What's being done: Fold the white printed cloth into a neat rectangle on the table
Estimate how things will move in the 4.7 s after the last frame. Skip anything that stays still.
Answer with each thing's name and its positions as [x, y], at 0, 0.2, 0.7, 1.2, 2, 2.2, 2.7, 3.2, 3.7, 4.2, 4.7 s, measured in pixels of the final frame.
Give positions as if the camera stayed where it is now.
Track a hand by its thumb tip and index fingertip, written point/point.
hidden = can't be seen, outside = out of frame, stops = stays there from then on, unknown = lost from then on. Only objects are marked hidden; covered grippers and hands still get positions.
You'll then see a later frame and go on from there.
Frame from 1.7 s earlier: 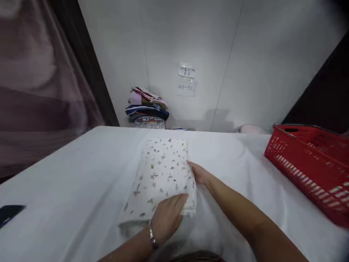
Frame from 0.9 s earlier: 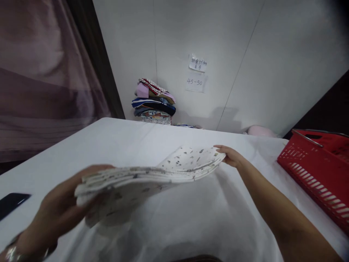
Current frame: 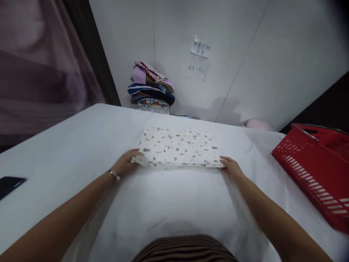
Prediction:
left hand: [142, 160]/[142, 156] [138, 163]/[141, 158] [130, 177]/[139, 169] [171, 174]/[172, 169] [171, 171]/[171, 168] [170, 171]/[171, 168] [169, 171]/[170, 167] [185, 170]/[186, 168] [195, 167]/[194, 169] [194, 165]/[193, 168] [197, 169]/[195, 168]
right hand: [220, 160]/[221, 157] [222, 160]/[223, 157] [224, 167]/[223, 164] [218, 173]/[212, 168] [223, 169]/[228, 171] [224, 158]/[228, 160] [221, 167]/[227, 170] [223, 167]/[219, 167] [219, 169]/[215, 167] [220, 167]/[217, 168] [220, 170]/[216, 170]

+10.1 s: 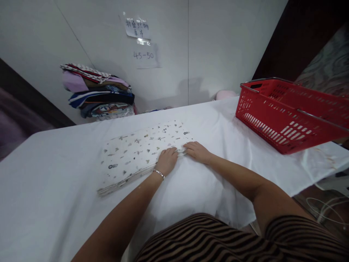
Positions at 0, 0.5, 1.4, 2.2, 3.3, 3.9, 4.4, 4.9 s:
right hand: [187, 153]/[186, 153] [186, 154]/[185, 154] [186, 152]/[186, 154] [192, 146]/[198, 147] [195, 148]/[194, 144] [199, 145]/[196, 144] [197, 144]/[195, 143] [198, 147]/[198, 145]

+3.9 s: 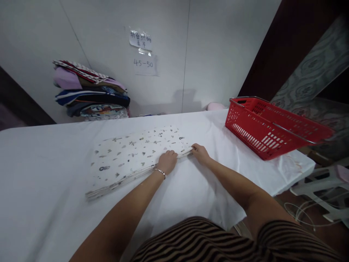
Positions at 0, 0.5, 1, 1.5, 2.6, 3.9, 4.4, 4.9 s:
white printed cloth: [140, 154] [140, 154] [141, 153] [139, 154] [157, 157] [160, 160] [158, 161] [157, 159]
left hand: [176, 158]/[176, 158] [174, 157]/[175, 158] [174, 158]/[176, 158] [174, 159]/[177, 158] [188, 170]/[189, 169] [152, 180]/[154, 178] [128, 189]/[133, 184] [107, 195]/[117, 185]
right hand: [193, 150]/[191, 149] [191, 148]/[190, 148] [192, 151]/[192, 150] [192, 148]/[194, 151] [203, 161]/[206, 159] [205, 165]/[206, 162] stops

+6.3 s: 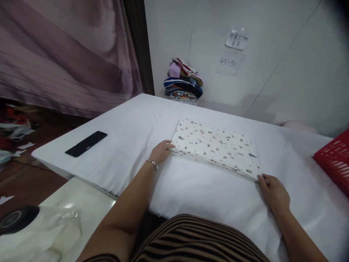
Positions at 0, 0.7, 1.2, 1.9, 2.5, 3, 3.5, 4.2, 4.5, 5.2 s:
left hand: [167, 151]/[174, 147] [167, 146]/[168, 147] [171, 151]/[169, 151] stops
right hand: [259, 177]/[260, 176] [261, 173]/[262, 168] [180, 149]/[177, 149] [175, 144]/[173, 146] [172, 150]/[170, 148] [173, 149]/[172, 150] [176, 147]/[172, 148] stops

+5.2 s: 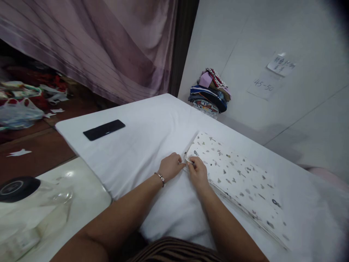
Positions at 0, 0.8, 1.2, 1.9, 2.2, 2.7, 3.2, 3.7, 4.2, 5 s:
left hand: [184, 164]/[181, 163] [184, 161]/[181, 163] [182, 159]/[176, 163] [181, 161]/[179, 163] [183, 161]/[182, 158] [182, 161]/[182, 158] [180, 161]/[182, 155] [181, 163]/[177, 165] [182, 163]/[181, 160] [187, 161]/[186, 155]

